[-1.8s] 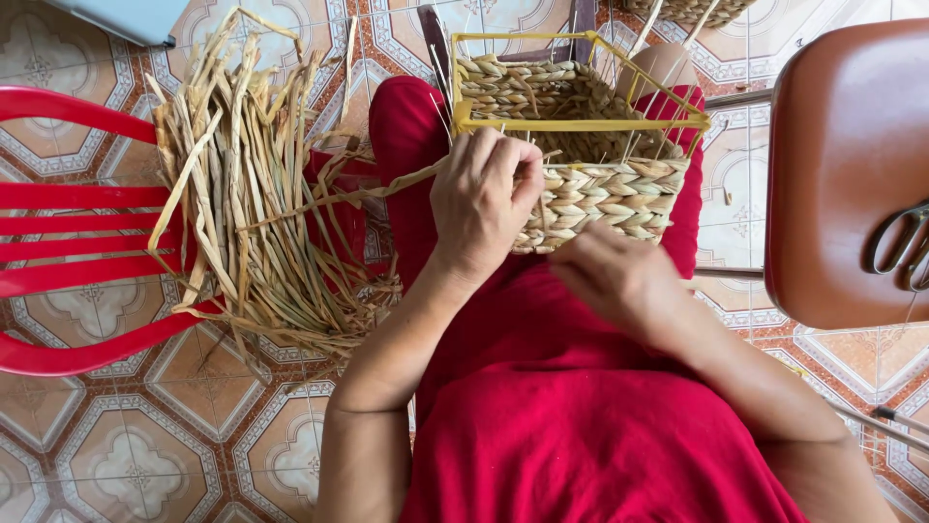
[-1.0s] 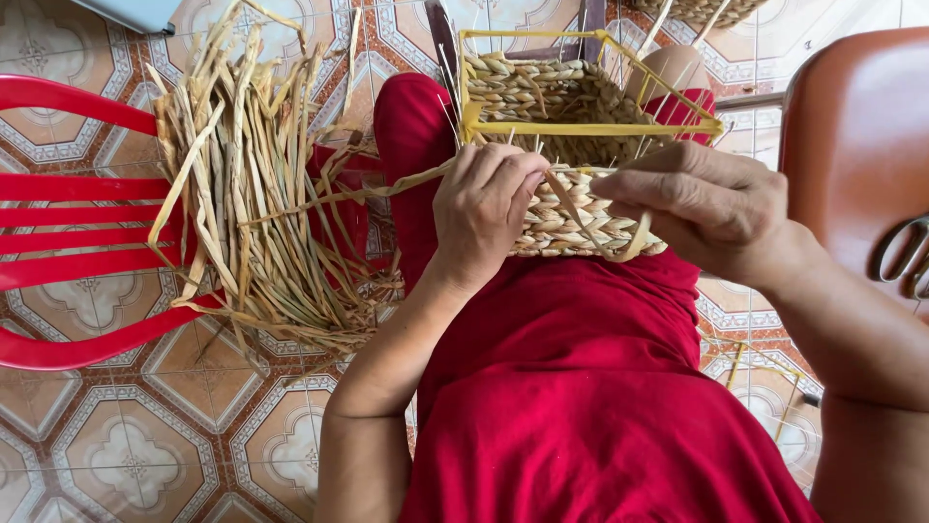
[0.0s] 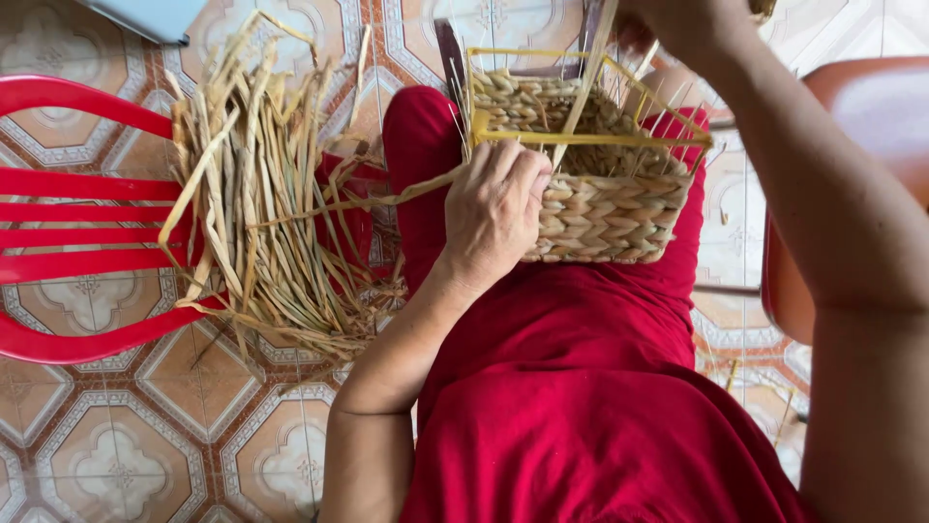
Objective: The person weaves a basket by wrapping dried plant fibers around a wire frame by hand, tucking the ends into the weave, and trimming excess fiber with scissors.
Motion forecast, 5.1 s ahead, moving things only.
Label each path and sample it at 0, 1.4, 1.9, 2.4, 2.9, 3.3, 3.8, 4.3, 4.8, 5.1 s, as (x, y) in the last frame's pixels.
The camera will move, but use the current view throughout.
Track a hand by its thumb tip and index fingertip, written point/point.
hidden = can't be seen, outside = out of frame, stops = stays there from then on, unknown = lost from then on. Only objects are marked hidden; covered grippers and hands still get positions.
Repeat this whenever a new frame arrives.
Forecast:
partly woven basket with yellow wire frame: (581, 160) (583, 178) (577, 170) (577, 170) (577, 200) (574, 199) (583, 197) (576, 192) stops
dried plant fiber weaving strand: (585, 87) (591, 117) (592, 112) (589, 118) (574, 144) (565, 154) (560, 152) (497, 264) (534, 280) (530, 241)
left hand: (549, 171)/(539, 173) (540, 235)/(554, 208) (535, 218)/(549, 190) (535, 217)/(549, 196) (544, 213)/(524, 225) (539, 210)/(520, 221) (542, 216)/(522, 222) (456, 338)/(442, 343) (524, 282)/(520, 268) (535, 245)/(515, 250)
right hand: (612, 5)/(612, 26) (552, 130)/(546, 127) (550, 127)/(545, 124) (544, 150)/(541, 149) (563, 156)/(535, 135) (585, 208)/(589, 176) (553, 208)/(556, 196) stops

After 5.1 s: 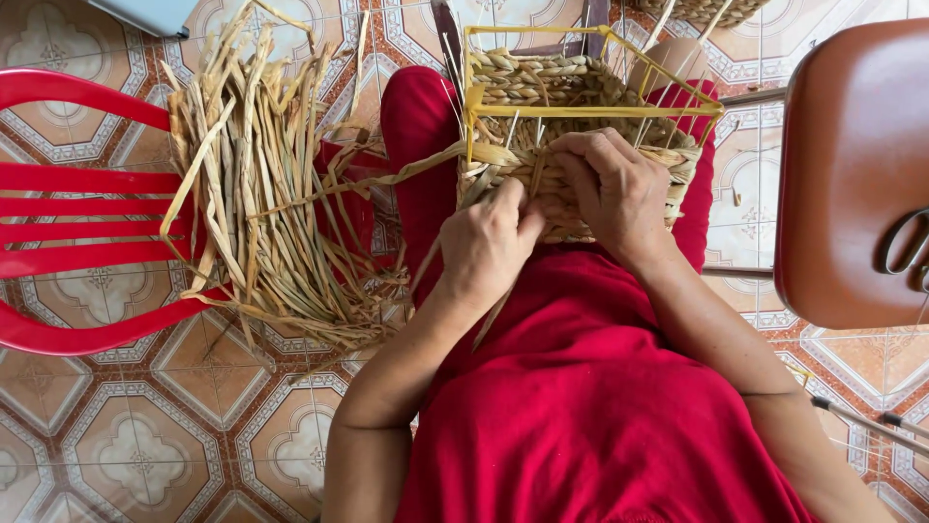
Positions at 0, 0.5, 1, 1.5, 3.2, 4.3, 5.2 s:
dried plant fiber weaving strand: (531, 196) (508, 290) (560, 148) (585, 52) (577, 63) (561, 70) (559, 75)
left hand: (537, 202)/(516, 208) (532, 210)/(518, 208) (533, 140)/(538, 135) (544, 137)/(534, 119) (540, 143)/(526, 143) (537, 170)/(549, 154) (551, 158)/(540, 152)
right hand: (560, 153)/(562, 146) (534, 219)/(528, 189) (592, 179)/(572, 151) outside (614, 2)/(622, 24) (552, 69)/(543, 73) (553, 81)/(542, 83)

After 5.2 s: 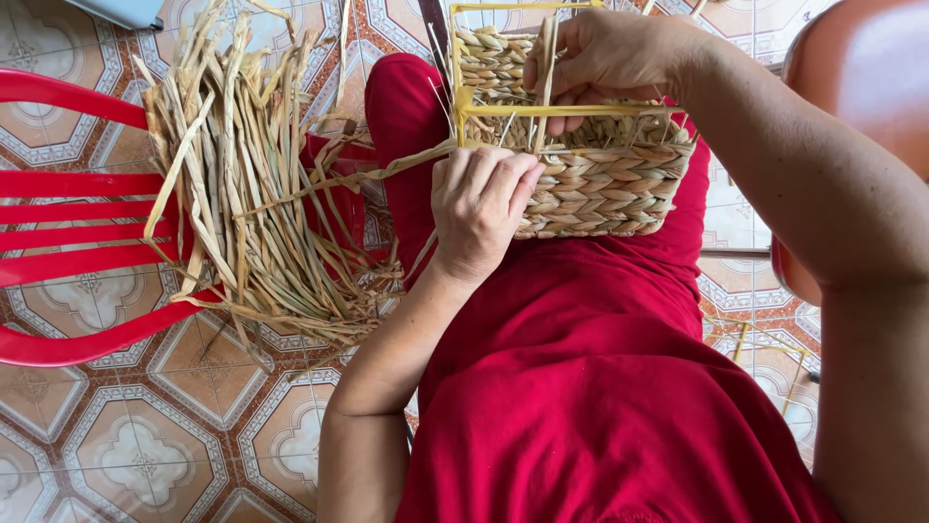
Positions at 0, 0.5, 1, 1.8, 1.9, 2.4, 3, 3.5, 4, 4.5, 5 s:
dried plant fiber weaving strand: (547, 76) (539, 73) (526, 107) (564, 256) (561, 256) (585, 61) (550, 128) (548, 154) (555, 57) (546, 80) (548, 96)
left hand: (541, 165)/(529, 160) (550, 163)/(525, 162) (521, 164)/(517, 141) (512, 155)/(525, 135) (511, 155)/(527, 134) (543, 152)/(525, 146) (533, 147)/(521, 139) (537, 147)/(513, 145) (528, 163)/(529, 159) (531, 172)/(544, 155) (534, 173)/(542, 156)
right hand: (541, 83)/(530, 85) (532, 118)/(527, 124) unknown

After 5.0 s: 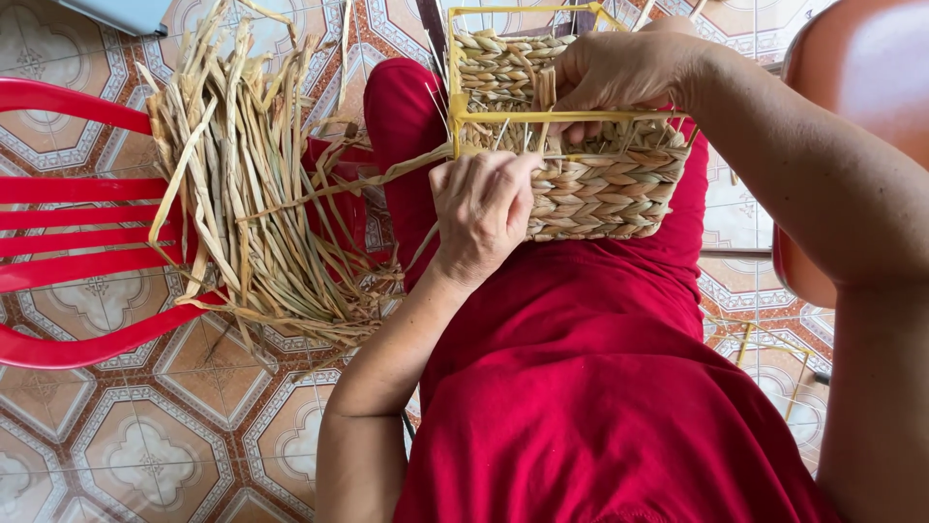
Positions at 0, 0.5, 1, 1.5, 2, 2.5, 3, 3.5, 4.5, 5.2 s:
dried plant fiber weaving strand: (546, 96) (540, 99) (543, 179) (577, 258) (593, 246) (560, 69) (557, 162) (561, 123) (552, 89) (554, 99)
left hand: (531, 172)/(538, 156) (534, 156)/(531, 140) (534, 154)/(533, 137) (532, 152)/(532, 134) (533, 161)/(540, 138) (544, 143)/(527, 139) (536, 147)/(527, 144) (539, 141)/(521, 145) (553, 175)/(547, 162) (554, 182)/(549, 170)
right hand: (547, 121)/(541, 124) (622, 43)/(621, 20) (557, 238)/(557, 241) (562, 212)/(537, 193) (561, 165)/(540, 160) outside/(585, 8) (561, 157)/(563, 136) (585, 96)/(568, 82) (542, 79)/(535, 85) (547, 98)/(540, 101)

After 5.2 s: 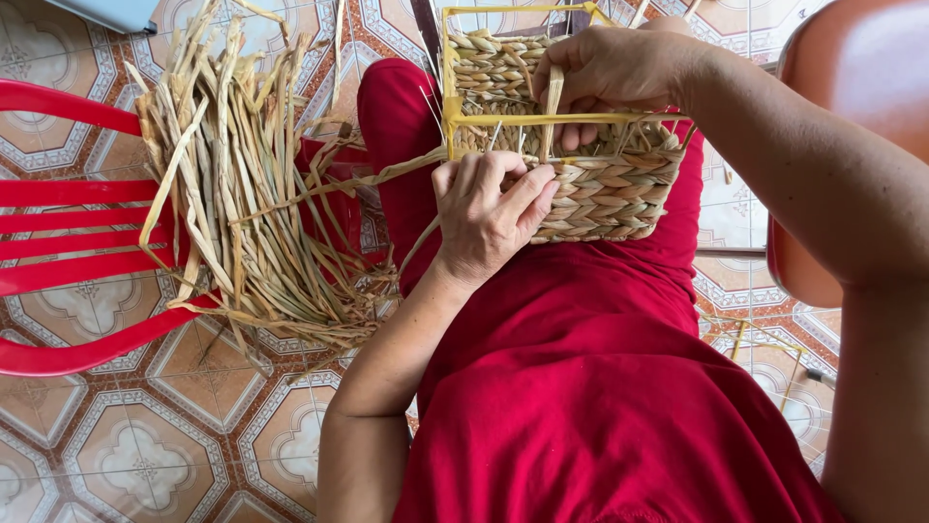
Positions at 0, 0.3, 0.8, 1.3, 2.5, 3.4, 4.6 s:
dried plant fiber weaving strand: (553, 99) (553, 102) (550, 103) (544, 113) (592, 247) (551, 134) (557, 91)
left hand: (554, 181)/(548, 169) (555, 181)/(548, 171) (551, 160)/(542, 149) (542, 160)/(533, 147) (527, 165)/(543, 154) (545, 162)/(532, 146) (535, 188)/(547, 166)
right hand: (546, 98)/(539, 101) (553, 106)/(542, 109) (543, 142)/(539, 137) (597, 87)/(594, 54) (574, 195)/(559, 192) (550, 140)/(535, 138) (544, 102)/(530, 106)

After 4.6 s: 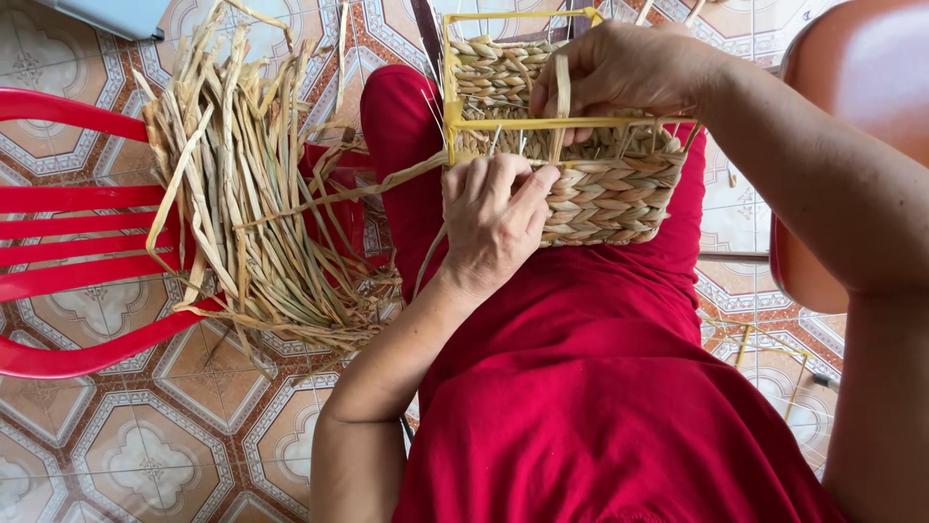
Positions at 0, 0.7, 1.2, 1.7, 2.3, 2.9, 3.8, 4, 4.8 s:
dried plant fiber weaving strand: (562, 90) (562, 107) (563, 116) (555, 175) (584, 209) (605, 94) (561, 139) (560, 140) (566, 104)
left hand: (540, 188)/(551, 165) (546, 190)/(556, 174) (565, 191)/(547, 172) (525, 167)/(544, 140) (524, 168)/(553, 149) (540, 173)/(576, 142) (522, 163)/(537, 143) (519, 176)/(535, 159) (526, 185)/(548, 160)
right hand: (548, 100)/(535, 105) (549, 134)/(534, 136) (562, 163)/(547, 151) (616, 104)/(613, 72) (591, 241)/(603, 230) (647, 45)/(626, 38) (566, 101)/(561, 106) (566, 93)/(572, 92) (580, 86)/(567, 85)

